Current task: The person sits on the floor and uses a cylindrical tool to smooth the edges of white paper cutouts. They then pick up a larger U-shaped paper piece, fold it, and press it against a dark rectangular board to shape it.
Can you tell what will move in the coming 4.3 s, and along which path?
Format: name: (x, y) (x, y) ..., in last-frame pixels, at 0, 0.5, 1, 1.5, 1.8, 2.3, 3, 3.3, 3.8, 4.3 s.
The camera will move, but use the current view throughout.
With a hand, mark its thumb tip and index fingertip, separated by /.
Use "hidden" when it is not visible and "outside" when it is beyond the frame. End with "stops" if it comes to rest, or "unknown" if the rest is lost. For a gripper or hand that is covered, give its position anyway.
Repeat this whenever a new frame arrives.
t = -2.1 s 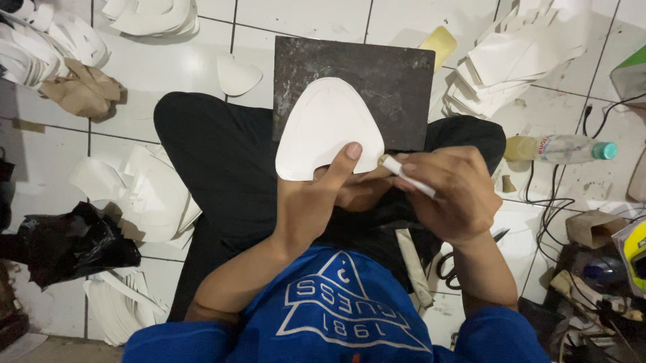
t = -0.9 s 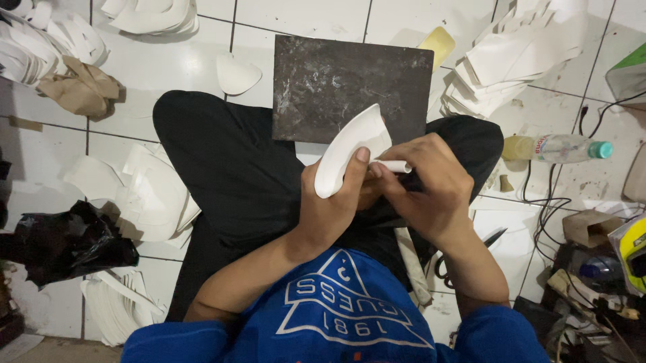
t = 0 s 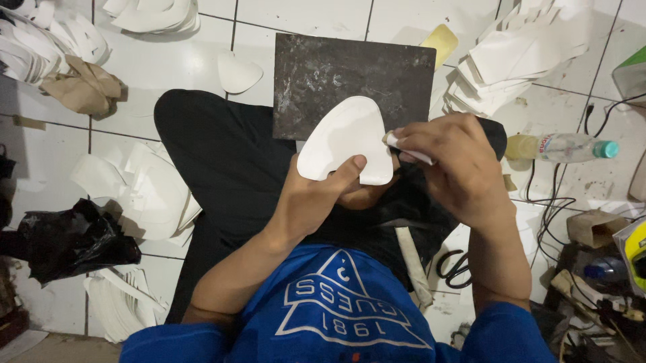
white rounded triangular cutout: (348, 140) (350, 144) (365, 175) (332, 134) (259, 17) outside outside outside outside outside
white cylindrical tool: (409, 149) (419, 169) (419, 144) (494, 83) (480, 80) (488, 77) stops
left hand: (362, 160)/(362, 132) (362, 164)/(359, 129) (371, 195)/(377, 147) (337, 157)/(335, 118) (267, 26)/(249, 37) outside/(246, 0) outside outside outside outside
right hand: (426, 152)/(402, 148) (420, 170)/(410, 168) (426, 141)/(411, 137) (488, 77)/(493, 74) (478, 78)/(483, 74) (492, 73)/(491, 74) stops

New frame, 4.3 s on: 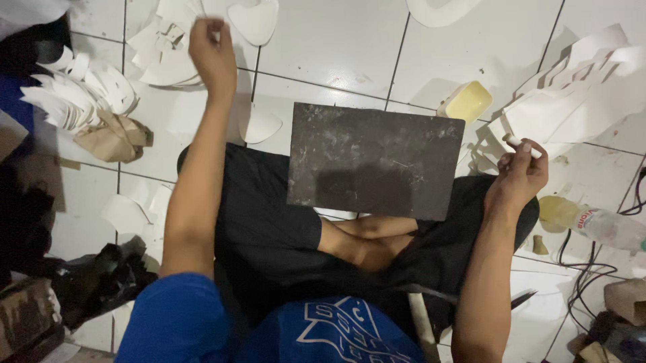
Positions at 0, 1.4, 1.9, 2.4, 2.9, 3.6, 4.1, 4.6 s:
white notched triangular cutout: (258, 123) (215, 150) (239, 232) (329, 310) (352, 310) (346, 310) (326, 330) (326, 323)
white cylindrical tool: (524, 147) (483, 119) (525, 121) outside outside outside outside (432, 360)
left hand: (224, 27)/(223, 26) (235, 146)/(227, 138) (285, 227)/(284, 196) (360, 329)/(347, 297) (369, 329)/(343, 341) (368, 344)/(359, 335) (357, 358)/(369, 302) (357, 341)/(369, 282)
right hand: (527, 144)/(524, 146) (473, 118)/(482, 114) (522, 120)/(524, 123) outside outside/(431, 349) outside/(413, 350) outside (425, 358)/(425, 349)

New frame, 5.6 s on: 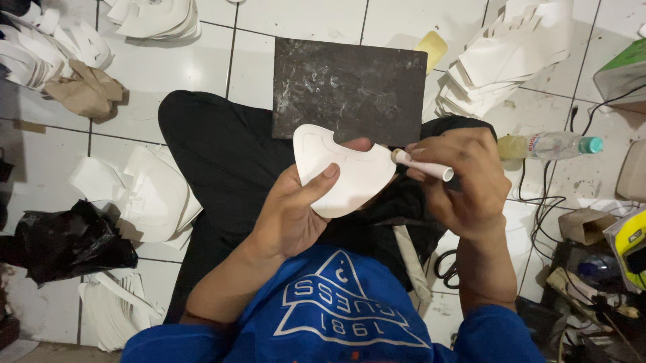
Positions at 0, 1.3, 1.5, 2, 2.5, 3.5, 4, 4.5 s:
white notched triangular cutout: (343, 174) (323, 136) (312, 121) (309, 112) (312, 105) (342, 142) (337, 138) (335, 134)
white cylindrical tool: (422, 165) (519, 61) (465, 47) (433, 54) (438, 72) (405, 133) (397, 127) (399, 136)
left hand: (337, 168)/(362, 144) (300, 132)/(328, 106) (311, 130)/(303, 104) (313, 122)/(308, 103) (315, 107)/(312, 96) (344, 158)/(348, 153) (342, 156)/(343, 148) (342, 151)/(346, 131)
right hand: (418, 165)/(418, 156) (511, 57)/(517, 51) (461, 48)/(463, 45) (428, 59)/(429, 52) (429, 75)/(433, 69) (402, 137)/(405, 120) (388, 128)/(392, 119) (401, 134)/(398, 129)

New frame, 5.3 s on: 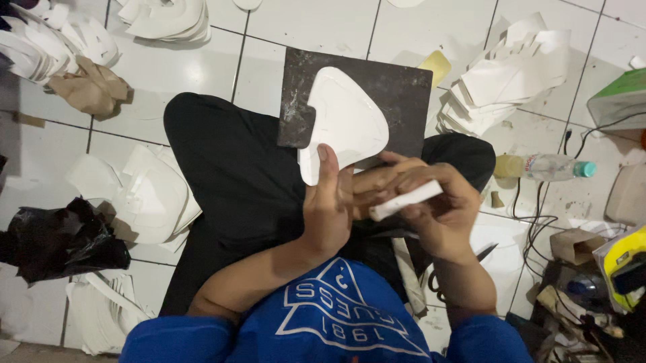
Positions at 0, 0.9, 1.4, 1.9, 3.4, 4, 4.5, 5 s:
white notched triangular cutout: (342, 123) (353, 197) (339, 177) (342, 174) (342, 159) (325, 136) (348, 156) (339, 143)
white cylindrical tool: (406, 201) (404, 160) (407, 163) (416, 161) (416, 149) (469, 151) (415, 141) (401, 160)
left hand: (321, 151)/(360, 130) (362, 194)/(366, 199) (351, 171)/(364, 163) (354, 169)/(362, 150) (351, 151)/(358, 129) (318, 131)/(335, 102) (358, 175)/(358, 159) (351, 166)/(351, 141)
right hand: (409, 211)/(409, 192) (403, 160)/(398, 152) (409, 160)/(403, 152) (416, 158)/(414, 150) (410, 151)/(431, 140) (470, 156)/(479, 142) (412, 139)/(409, 135) (406, 159)/(394, 149)

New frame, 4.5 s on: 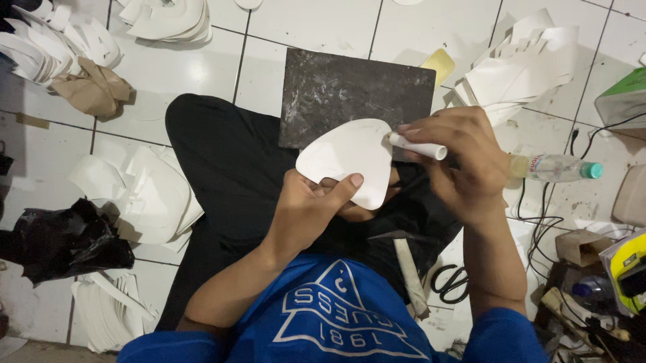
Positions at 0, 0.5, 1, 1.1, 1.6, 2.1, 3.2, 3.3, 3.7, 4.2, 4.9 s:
white notched triangular cutout: (349, 159) (340, 146) (336, 140) (332, 133) (293, 114) (302, 107) (313, 107) (314, 106) (331, 121) (330, 136) (323, 133)
white cylindrical tool: (417, 146) (403, 165) (401, 174) (410, 183) (456, 68) (443, 72) (446, 90) (446, 90) (541, 100) (409, 163) (403, 169)
left hand: (359, 179)/(360, 162) (352, 170)/(353, 144) (351, 162)/(349, 134) (346, 156)/(346, 131) (304, 130)/(290, 108) (312, 125)/(298, 106) (327, 120)/(313, 105) (330, 122)/(316, 107) (345, 147)/(336, 112) (347, 164)/(341, 126) (337, 155)/(333, 126)
right hand: (414, 144)/(411, 139) (408, 164)/(396, 154) (417, 169)/(393, 163) (414, 183)/(396, 176) (455, 69)/(460, 63) (435, 75)/(440, 69) (438, 92)/(444, 87) (440, 91)/(447, 84) (537, 100)/(553, 96) (408, 163)/(412, 155) (408, 168)/(405, 160)

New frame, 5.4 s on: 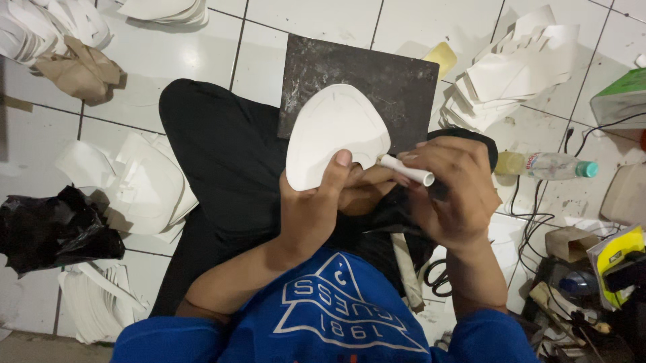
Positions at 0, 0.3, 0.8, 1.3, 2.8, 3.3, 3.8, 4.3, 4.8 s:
white notched triangular cutout: (335, 132) (339, 139) (338, 137) (338, 124) (290, 3) outside stops
white cylindrical tool: (406, 169) (399, 171) (396, 172) (441, 164) (466, 115) (464, 114) (463, 96) (440, 135) (470, 130)
left hand: (346, 157)/(342, 141) (354, 152)/(356, 160) (346, 152)/(350, 164) (344, 150)/(346, 134) (293, 16)/(288, 18) (300, 8)/(288, 4) (254, 51)/(260, 63) (358, 132)/(349, 110) (268, 107)/(267, 99)
right hand: (407, 173)/(409, 161) (399, 174)/(403, 166) (393, 179)/(396, 166) (434, 164)/(447, 158) (466, 115)/(473, 112) (465, 114)/(469, 112) (467, 98)/(472, 91) (446, 140)/(444, 132) (479, 137)/(473, 130)

